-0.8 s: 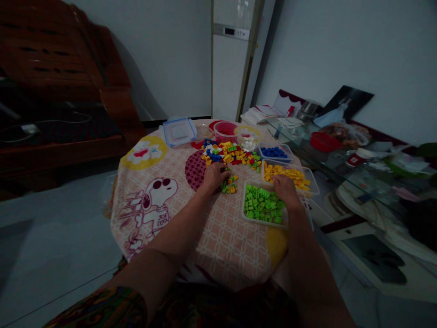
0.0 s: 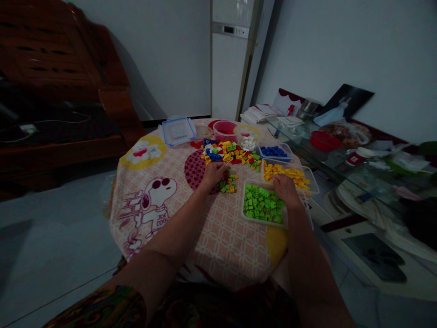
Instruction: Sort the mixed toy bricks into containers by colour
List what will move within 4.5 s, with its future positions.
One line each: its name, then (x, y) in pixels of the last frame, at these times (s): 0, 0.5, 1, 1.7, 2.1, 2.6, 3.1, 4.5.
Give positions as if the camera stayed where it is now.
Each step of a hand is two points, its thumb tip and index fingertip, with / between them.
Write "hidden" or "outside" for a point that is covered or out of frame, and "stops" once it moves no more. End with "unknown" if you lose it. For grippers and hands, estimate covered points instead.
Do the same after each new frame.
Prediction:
small green brick: (227, 170) (258, 187) hidden hidden hidden hidden hidden hidden
small green brick: hidden hidden hidden (234, 174) (254, 185) hidden hidden hidden
left hand: (228, 164)/(228, 173) (256, 187)/(258, 186) (228, 172)/(232, 171) (234, 174)/(236, 174) (253, 187)/(256, 185) (233, 175)/(236, 175) (223, 174)/(225, 175) (245, 180)/(247, 178)

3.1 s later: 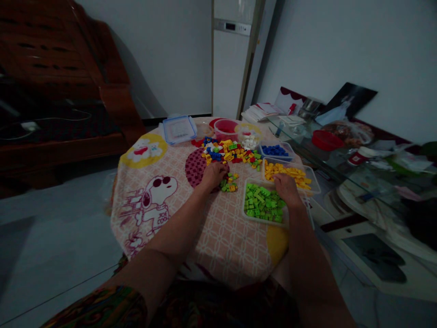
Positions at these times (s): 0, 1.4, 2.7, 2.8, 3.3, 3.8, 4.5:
left hand: (224, 172)/(226, 174) (246, 179)/(248, 177) (247, 181)/(248, 181) (250, 183)/(250, 183) (236, 175)/(237, 174) (230, 185)/(232, 183) (231, 187)/(236, 185)

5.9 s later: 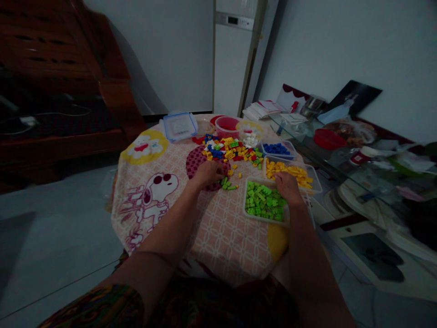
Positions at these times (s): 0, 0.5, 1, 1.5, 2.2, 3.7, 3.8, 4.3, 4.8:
small green brick: (225, 175) (234, 168) (260, 188) hidden hidden hidden hidden hidden hidden
small green brick: (224, 181) (224, 181) (224, 181) (224, 181) hidden (228, 183) (228, 183) (234, 182) (251, 185)
left hand: (220, 176)/(221, 177) (234, 171)/(234, 171) (255, 191)/(258, 189) (224, 176)/(227, 177) (225, 181)/(227, 180) (227, 186)/(229, 186) (226, 186)/(229, 187) (230, 185)/(231, 185) (250, 189)/(249, 187)

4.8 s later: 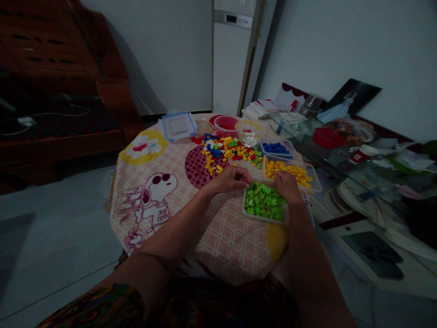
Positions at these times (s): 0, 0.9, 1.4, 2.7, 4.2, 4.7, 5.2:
small green brick: (225, 187) (225, 187) (225, 187) (225, 187) (225, 187) (231, 183) (241, 181)
left hand: (250, 189)/(249, 186) (222, 182)/(226, 183) (228, 176)/(232, 176) (230, 189)/(232, 189) (226, 183)/(228, 184) (227, 186)/(230, 186) (239, 186)/(243, 183)

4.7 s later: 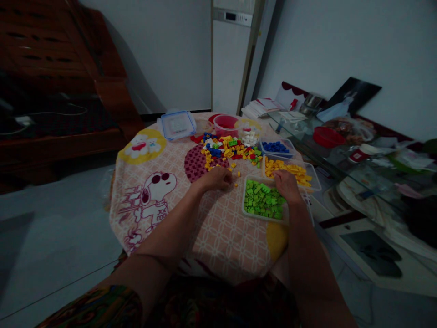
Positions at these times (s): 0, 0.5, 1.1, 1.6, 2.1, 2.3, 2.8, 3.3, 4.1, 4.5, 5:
small green brick: (230, 182) (241, 180) (251, 183) hidden hidden hidden hidden hidden hidden hidden hidden
flat green brick: hidden hidden hidden (213, 180) (222, 175) (233, 175) (250, 181) hidden hidden hidden hidden
left hand: (226, 185)/(230, 186) (239, 185)/(242, 182) (247, 187)/(250, 183) (214, 178)/(214, 179) (219, 177)/(220, 178) (232, 179)/(234, 178) (245, 183)/(249, 182) (232, 172)/(236, 169) (255, 168)/(258, 165) (253, 169)/(256, 168) (252, 169)/(255, 168)
right hand: (274, 175)/(270, 179) (275, 175)/(271, 180) (275, 175)/(271, 180) (275, 175)/(270, 178) (275, 175)/(270, 179) (275, 175)/(271, 179) (275, 175)/(271, 181) (275, 175)/(271, 181) (286, 173)/(281, 172) (288, 173)/(283, 176) (308, 174)/(311, 168)

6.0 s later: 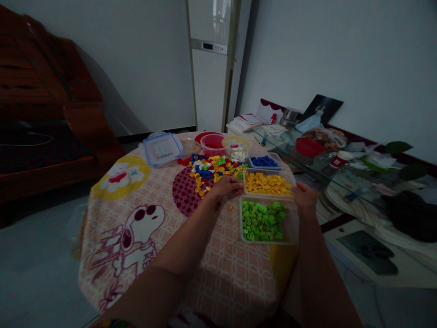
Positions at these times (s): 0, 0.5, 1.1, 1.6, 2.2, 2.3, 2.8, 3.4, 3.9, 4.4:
small yellow brick: hidden hidden (220, 179) (220, 178) (251, 181) hidden hidden hidden hidden hidden
small yellow brick: hidden hidden hidden hidden hidden hidden hidden (227, 183) (243, 182) hidden
left hand: (243, 186)/(242, 189) (241, 181)/(244, 173) (215, 181)/(219, 177) (215, 181)/(218, 179) (247, 184)/(252, 180) (244, 182)/(249, 177) (228, 183)/(232, 181) (227, 187)/(228, 185) (241, 186)/(245, 180) (232, 195)/(234, 195)
right hand: (292, 187)/(293, 183) (274, 191)/(271, 190) stops

